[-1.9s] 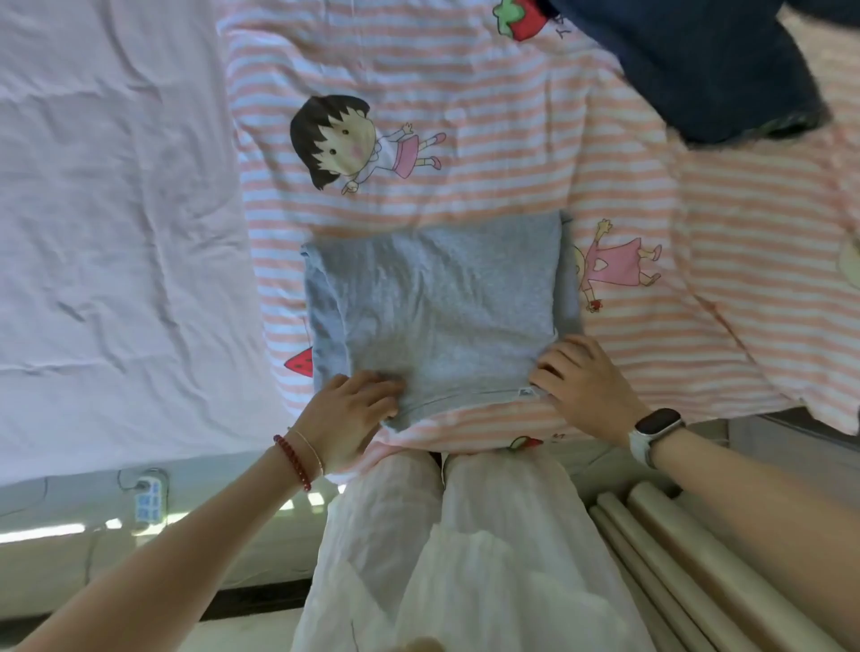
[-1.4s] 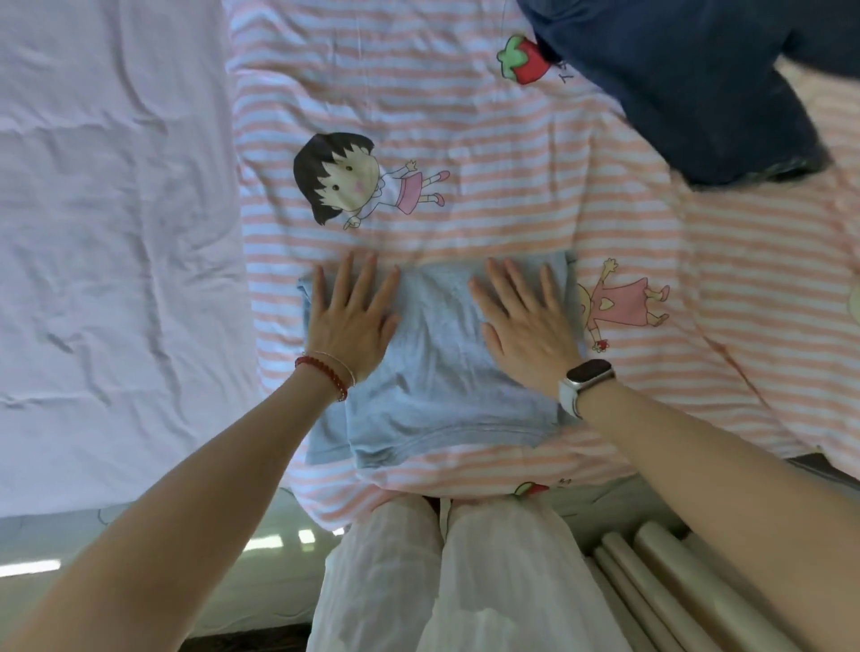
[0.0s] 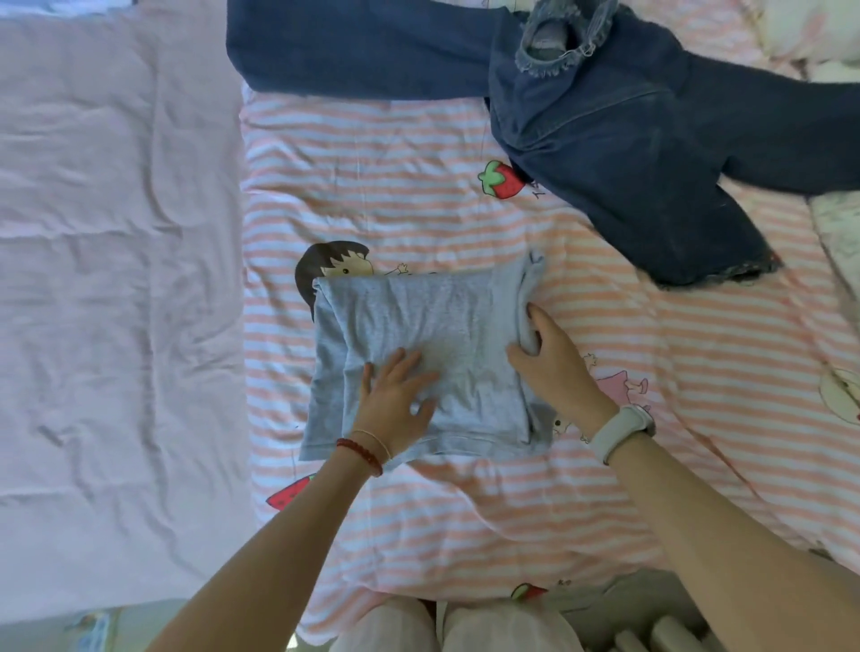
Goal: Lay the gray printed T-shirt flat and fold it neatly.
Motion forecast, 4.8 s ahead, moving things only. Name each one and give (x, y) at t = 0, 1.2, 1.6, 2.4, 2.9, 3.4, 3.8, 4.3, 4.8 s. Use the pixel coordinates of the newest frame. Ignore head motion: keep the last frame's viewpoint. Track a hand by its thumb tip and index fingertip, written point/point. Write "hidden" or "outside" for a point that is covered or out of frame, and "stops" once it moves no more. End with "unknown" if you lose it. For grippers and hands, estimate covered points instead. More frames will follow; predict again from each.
gray T-shirt: (430, 363) (378, 371) (462, 334) (445, 361) (219, 574) outside outside outside outside
left hand: (432, 391)/(436, 361) (351, 307)/(320, 256) (367, 313)/(362, 325) (356, 346)/(354, 350) (38, 639)/outside outside outside outside outside
right hand: (503, 340)/(501, 304) (407, 417)/(429, 412) (520, 286)/(541, 256) (523, 335)/(535, 325) (260, 522)/(258, 508) outside outside outside outside

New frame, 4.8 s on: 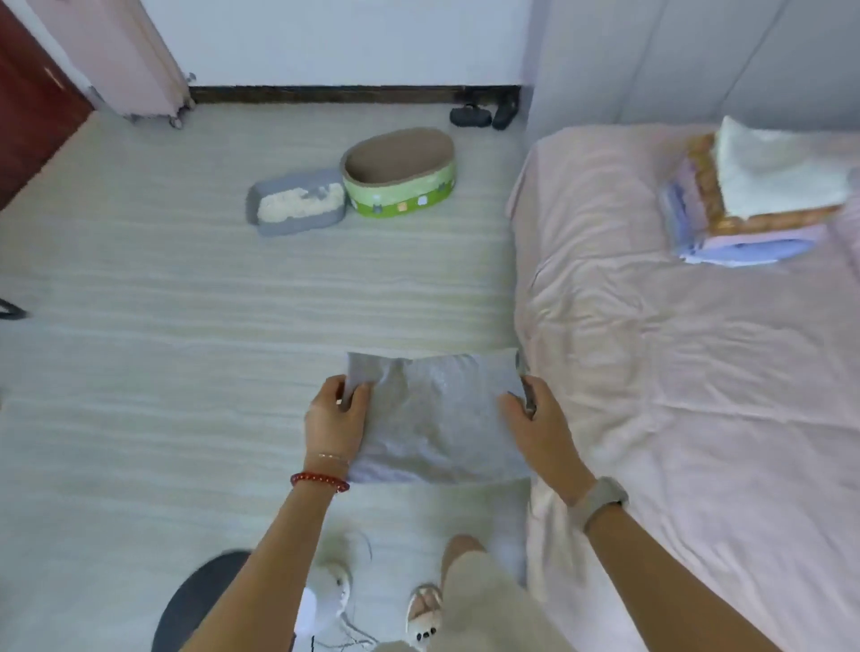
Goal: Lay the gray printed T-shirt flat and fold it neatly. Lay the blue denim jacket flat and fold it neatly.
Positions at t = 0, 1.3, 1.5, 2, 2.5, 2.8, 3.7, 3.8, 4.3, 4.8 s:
gray T-shirt: (437, 418) (763, 166) (768, 160) (759, 182) stops
blue denim jacket: outside outside outside outside outside outside outside outside outside (850, 359)
left hand: (362, 383)/(359, 394) (766, 118)/(770, 116) (769, 127)/(789, 121) (787, 147)/(799, 149) outside outside (788, 303)/(789, 305) (753, 298)/(768, 301) (808, 357)/(777, 350) (705, 309)/(706, 313)
right hand: (503, 391)/(504, 387) (799, 175)/(824, 189) (780, 177)/(825, 170) (804, 171)/(823, 171) (851, 338)/outside (800, 382)/(856, 401) outside (798, 335)/(799, 330) (734, 379)/(757, 407) (700, 365)/(700, 368)

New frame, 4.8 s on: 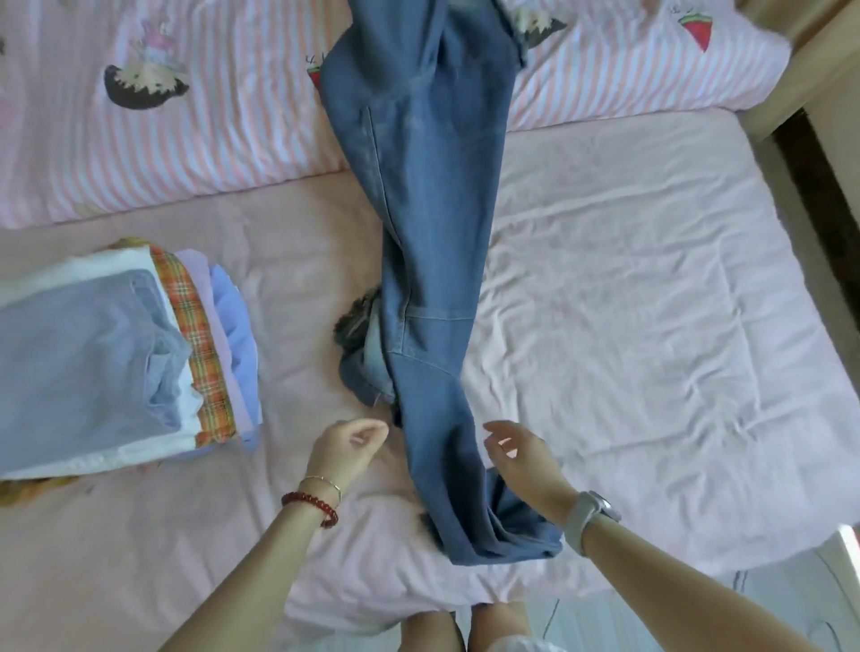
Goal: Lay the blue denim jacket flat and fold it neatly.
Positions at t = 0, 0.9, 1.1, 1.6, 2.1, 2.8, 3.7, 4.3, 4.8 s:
blue denim jacket: (430, 255) (503, 280) (502, 272) (531, 305) (650, 307) (589, 296) (776, 416) hidden hidden
left hand: (383, 428)/(383, 419) (434, 378)/(427, 348) (488, 378)/(486, 338) (472, 422)/(478, 415) (661, 441)/(637, 442) (579, 293)/(581, 275) outside unknown
right hand: (489, 439)/(479, 426) (640, 381)/(663, 354) (566, 394)/(583, 369) (630, 418)/(631, 417) (853, 331)/(842, 311) (671, 301)/(650, 289) outside unknown

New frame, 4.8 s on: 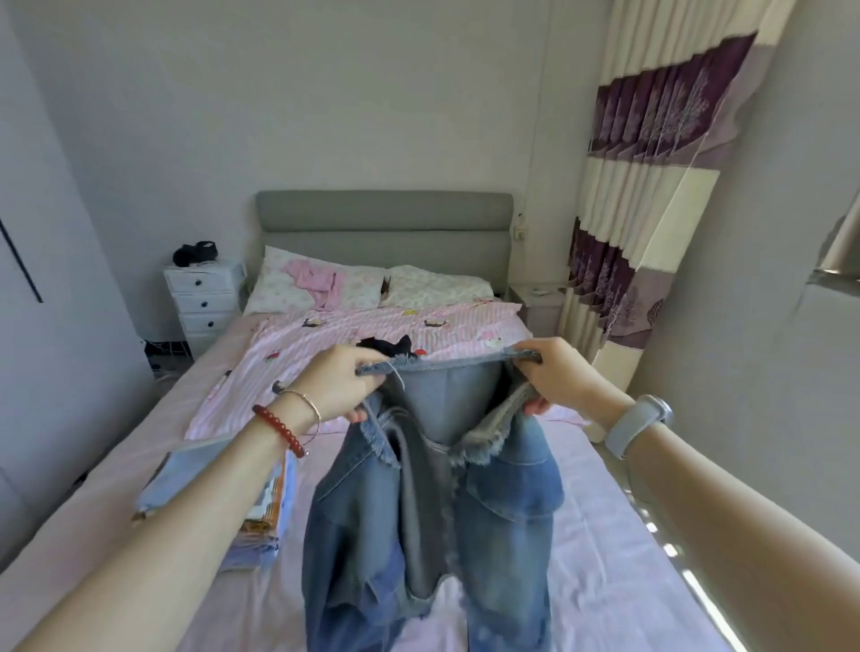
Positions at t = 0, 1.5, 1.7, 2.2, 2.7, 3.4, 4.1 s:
blue denim jacket: (430, 497) (444, 509) (429, 479) (411, 458) (410, 486) (410, 485) (439, 468)
left hand: (379, 372)/(393, 358) (353, 388)/(365, 385) (364, 391)/(371, 390) (383, 464)/(371, 455) (373, 540)/(376, 529) (404, 525)/(408, 512) (517, 485)/(516, 464)
right hand: (525, 358)/(508, 367) (536, 354)/(539, 354) (503, 362)/(509, 365) (435, 449)/(429, 437) (448, 540)/(438, 526) (505, 527)/(509, 516) (588, 455)/(584, 455)

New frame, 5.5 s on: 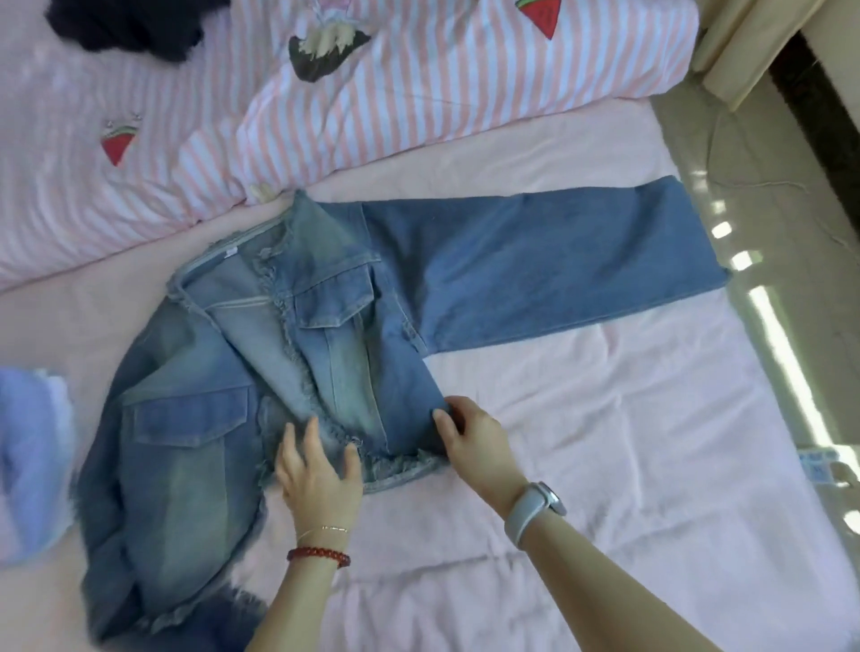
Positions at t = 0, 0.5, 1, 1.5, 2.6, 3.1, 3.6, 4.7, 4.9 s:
blue denim jacket: (275, 370) (295, 385) (315, 396) (290, 393) (251, 408) (277, 394) (254, 400) (275, 421) (302, 406)
left hand: (352, 443)/(314, 418) (333, 489)/(359, 474) (373, 454)/(379, 442) (307, 401)/(307, 411) (88, 438)/(97, 445) (180, 497)/(179, 488) (212, 567)/(189, 523) (109, 392)/(120, 378) (165, 377)/(158, 357)
right hand: (436, 409)/(437, 411) (536, 384)/(542, 390) (481, 467)/(470, 432) (406, 478)/(399, 466) (288, 454)/(286, 435) (273, 461)/(284, 486) (267, 458)/(266, 476) (247, 373)/(255, 357) (241, 338)/(249, 307)

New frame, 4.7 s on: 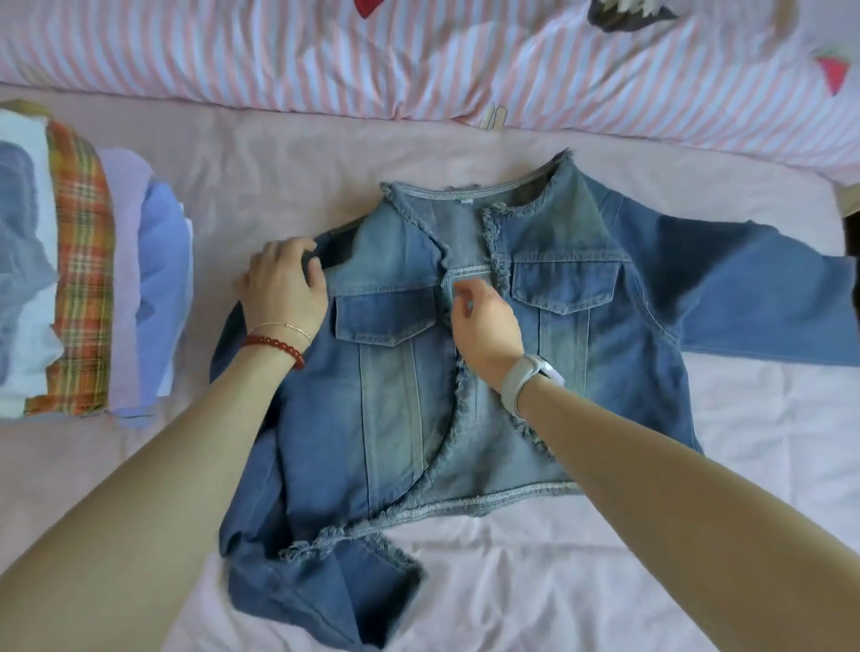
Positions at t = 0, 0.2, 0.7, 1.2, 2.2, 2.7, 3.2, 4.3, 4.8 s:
blue denim jacket: (470, 350) (475, 345) (477, 344) (480, 339) (483, 336) (447, 381) (464, 360) (529, 334) (509, 341)
left hand: (305, 256)/(307, 246) (334, 264)/(322, 240) (334, 270)/(321, 250) (269, 214)/(269, 209) (257, 516)/(266, 517) (172, 561)/(196, 542) (140, 574)/(121, 622) (458, 391)/(411, 335) (416, 369)/(376, 335)
right hand: (462, 291)/(457, 278) (442, 254)/(450, 226) (437, 242)/(446, 248) (447, 233)/(446, 224) (387, 534)/(364, 493) (301, 482)/(289, 487) (286, 482)/(293, 490) (663, 373)/(680, 302) (631, 283)/(621, 309)

